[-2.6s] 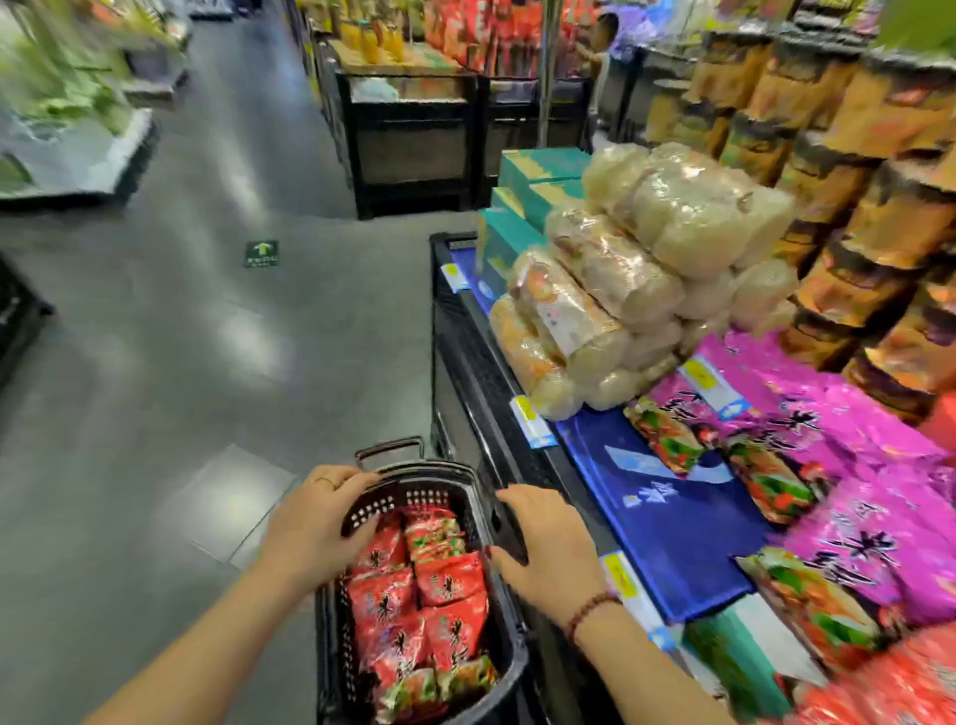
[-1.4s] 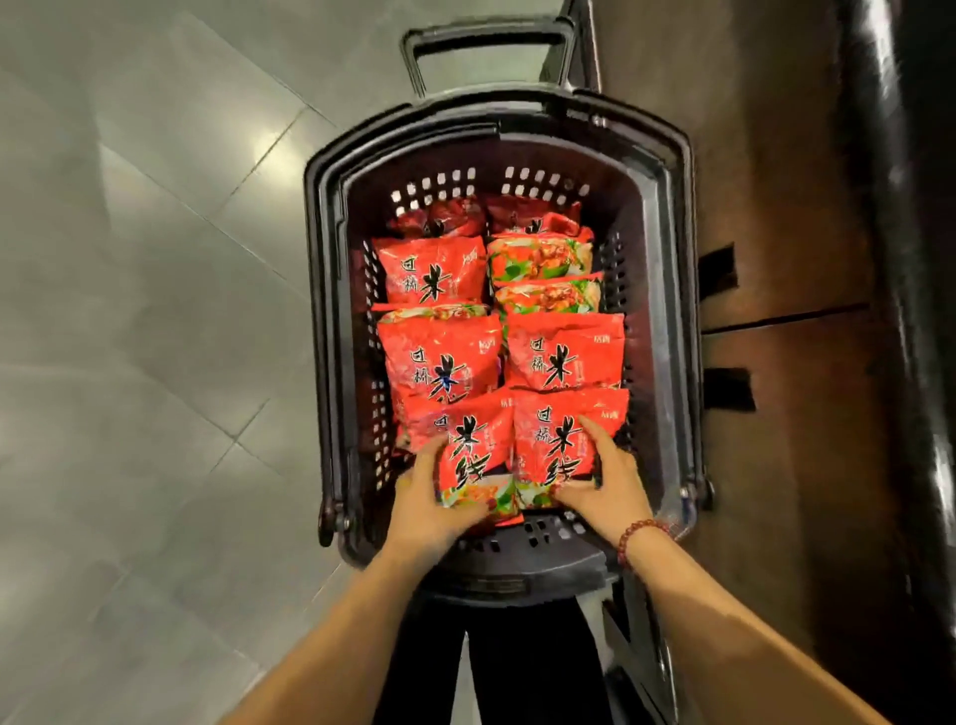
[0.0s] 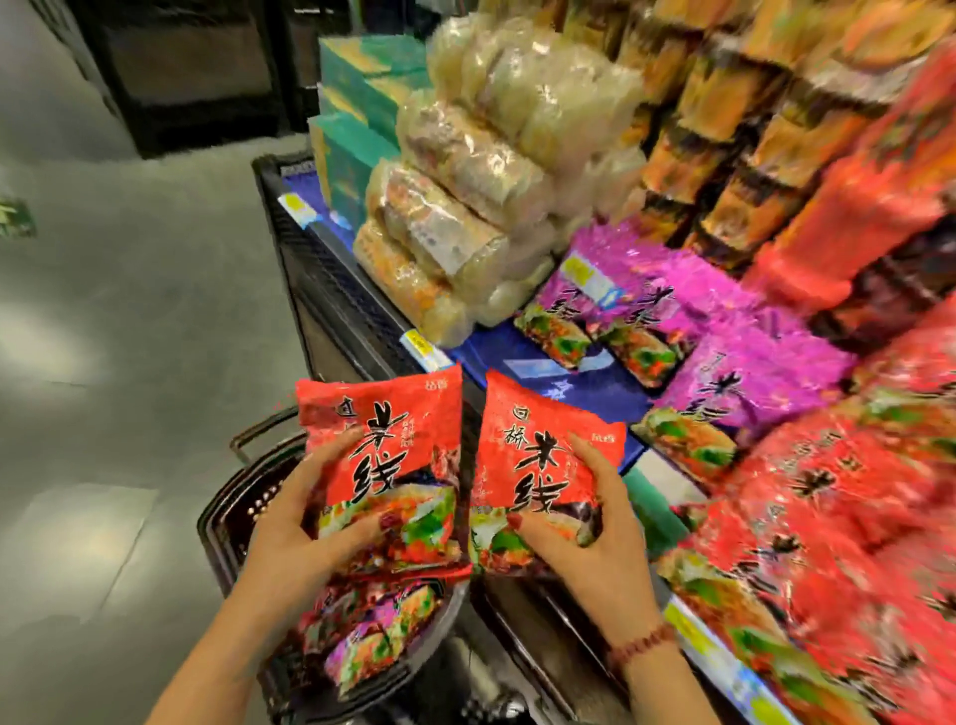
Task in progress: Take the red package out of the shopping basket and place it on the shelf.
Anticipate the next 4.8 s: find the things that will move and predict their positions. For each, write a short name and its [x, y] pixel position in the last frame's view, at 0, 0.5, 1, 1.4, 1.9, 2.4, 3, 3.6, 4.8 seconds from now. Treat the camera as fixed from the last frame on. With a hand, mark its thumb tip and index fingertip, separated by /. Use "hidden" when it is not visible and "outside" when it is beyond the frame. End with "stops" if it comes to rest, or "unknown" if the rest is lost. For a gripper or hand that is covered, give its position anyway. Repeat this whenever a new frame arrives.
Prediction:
red rice noodle packet: [381, 472] [728, 451] [916, 404] [917, 403] [933, 407] [942, 401] [919, 400] [932, 398] [932, 398]
red rice noodle packet: [541, 478] [917, 517] outside outside outside outside stops
left hand: [383, 539]/[363, 436] [714, 508]/[725, 420] [891, 451]/[896, 369] [877, 443]/[917, 370] [886, 440]/[932, 374] [894, 435]/[944, 357] [870, 434]/[932, 373] [538, 406]/[531, 368] [273, 643]/[233, 613]
right hand: [525, 534]/[557, 454] [877, 538]/outside outside outside outside [904, 470]/outside [882, 474]/[950, 402] [626, 433]/[628, 383] [334, 595]/[323, 559]

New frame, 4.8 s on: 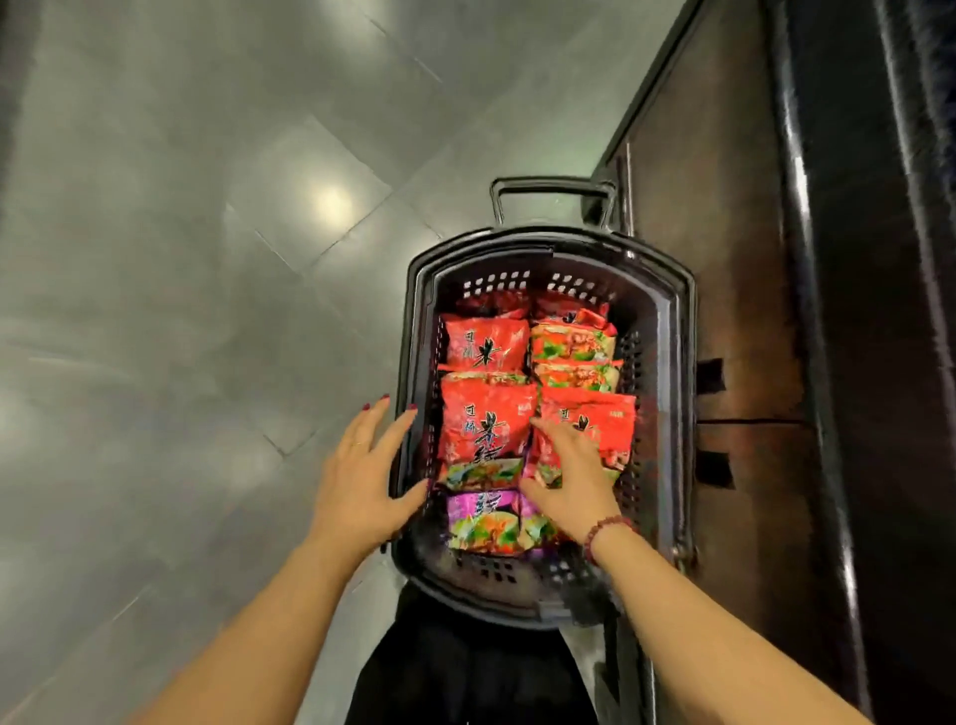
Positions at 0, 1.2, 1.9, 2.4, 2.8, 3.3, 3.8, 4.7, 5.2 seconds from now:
red rice noodle packet: [485, 431] [518, 456] [489, 462] [485, 446] [460, 420] hidden hidden hidden hidden
red rice noodle packet: [589, 431] [589, 431] [574, 436] [568, 450] [696, 470] hidden hidden hidden hidden
left hand: [431, 478]/[409, 404] [511, 488]/[503, 410] [484, 486]/[460, 424] [482, 477]/[454, 408] [440, 482]/[404, 362] unknown
right hand: [521, 476]/[532, 417] [529, 478]/[541, 414] [566, 460]/[588, 413] [571, 472]/[581, 432] [690, 530]/[749, 478] unknown

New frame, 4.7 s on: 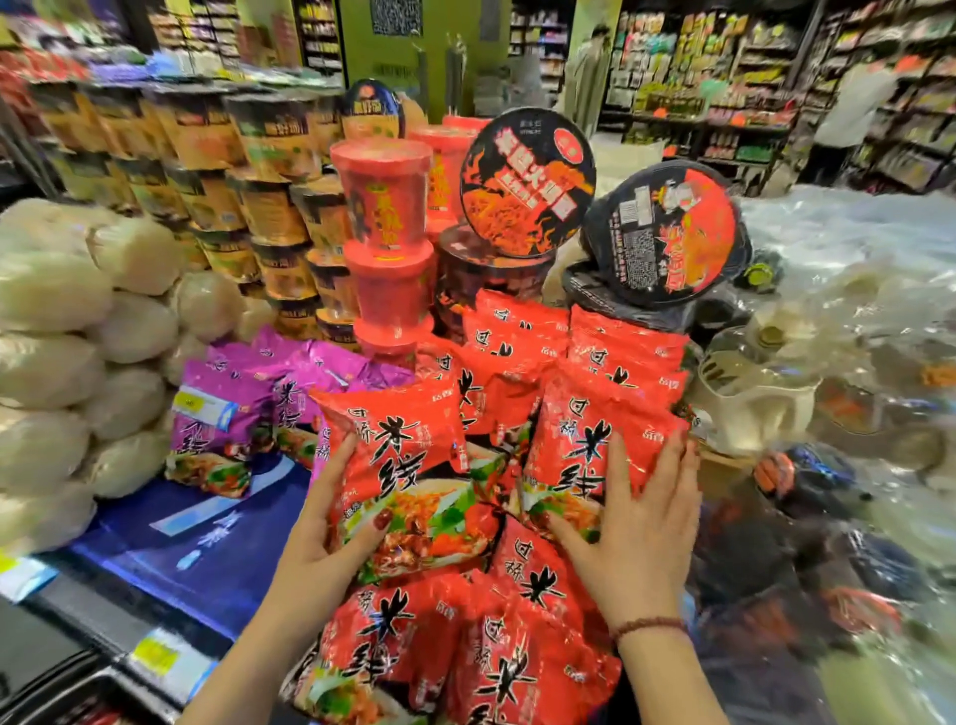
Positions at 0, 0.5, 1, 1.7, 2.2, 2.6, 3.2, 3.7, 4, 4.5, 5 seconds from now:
red rice noodle packet: [406, 474] [426, 471] [437, 454] [443, 452] [466, 459] stops
red rice noodle packet: [595, 456] [577, 445] [572, 463] stops
left hand: [387, 517]/[354, 437] [408, 515]/[394, 435] [412, 491]/[417, 397] [422, 517]/[433, 413] [294, 534]/[309, 477] outside outside outside outside outside outside
right hand: [548, 514]/[616, 437] [523, 495]/[556, 408] [425, 526]/[438, 435] [441, 513]/[459, 425] [315, 542]/[324, 475] outside/[12, 650] outside outside outside outside outside

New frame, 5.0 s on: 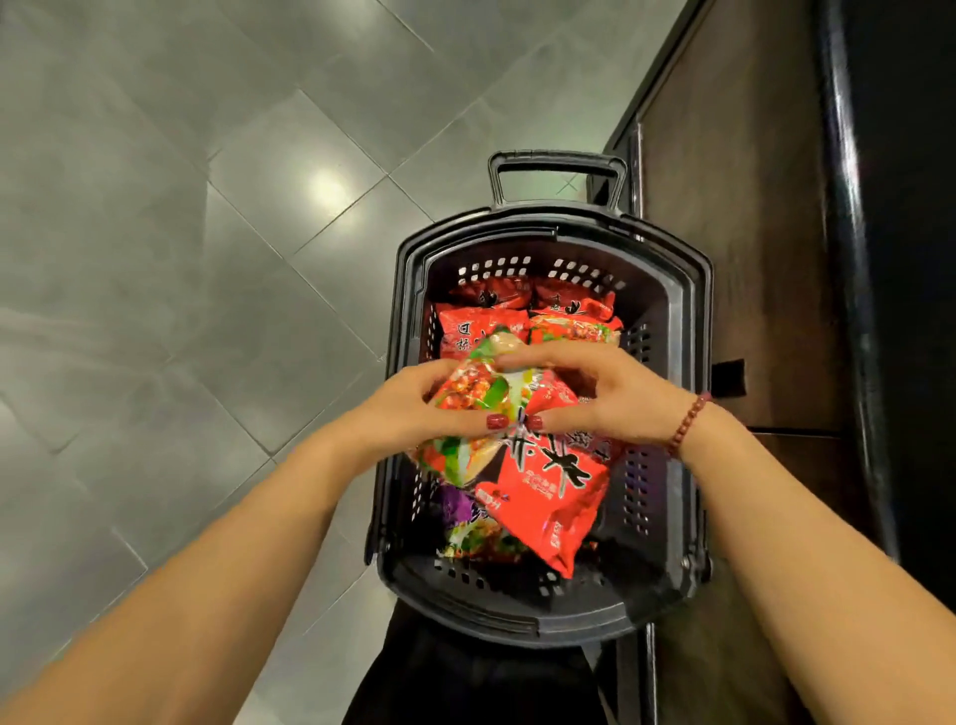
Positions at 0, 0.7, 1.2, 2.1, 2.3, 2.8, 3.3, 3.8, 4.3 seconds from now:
red rice noodle packet: [523, 456] [358, 414] [352, 413] hidden hidden hidden hidden hidden hidden
red rice noodle packet: [479, 420] [485, 428] [497, 442] hidden hidden hidden hidden hidden hidden
left hand: [501, 428]/[491, 383] [336, 445]/[331, 421] [333, 440]/[329, 419] unknown
right hand: [534, 424]/[498, 361] [484, 408]/[497, 357] [499, 416]/[518, 400] unknown

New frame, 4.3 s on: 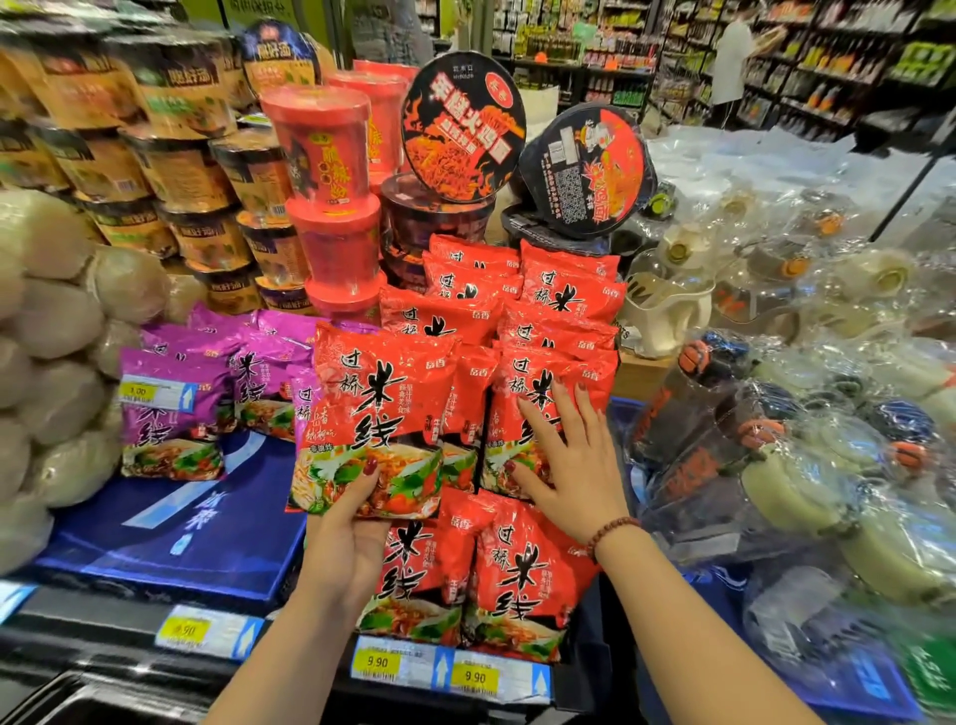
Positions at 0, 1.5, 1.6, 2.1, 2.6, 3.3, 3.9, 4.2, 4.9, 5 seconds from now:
red rice noodle packet: [376, 425] [431, 432] [425, 446] [429, 438] [428, 443] [450, 422] stops
red rice noodle packet: [544, 419] [557, 436] stops
left hand: [381, 470]/[377, 448] [413, 494]/[415, 406] [410, 511]/[412, 423] [417, 510]/[423, 403] [416, 518]/[425, 411] outside/[12, 684] outside outside outside outside
right hand: [513, 458]/[524, 398] [428, 481]/[469, 399] [423, 496]/[464, 411] [426, 502]/[451, 401] [422, 504]/[440, 404] [160, 680]/[145, 607] outside outside outside outside

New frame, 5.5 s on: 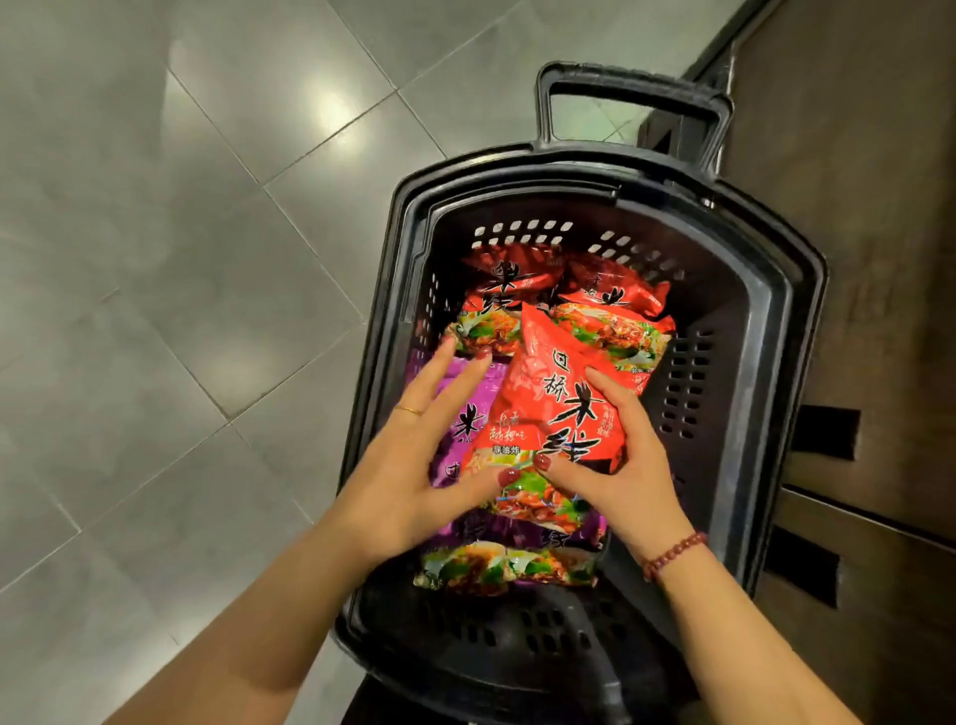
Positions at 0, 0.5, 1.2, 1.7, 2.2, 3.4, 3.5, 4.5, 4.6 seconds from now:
red rice noodle packet: [547, 426] [496, 434] [487, 496] hidden hidden hidden hidden hidden hidden
red rice noodle packet: [615, 341] [602, 365] [630, 378] hidden hidden hidden hidden hidden hidden
left hand: [514, 468]/[488, 350] [509, 473]/[454, 384] [505, 566]/[430, 432] unknown
right hand: [536, 460]/[579, 373] [614, 358]/[664, 313] [665, 365]/[682, 372] unknown

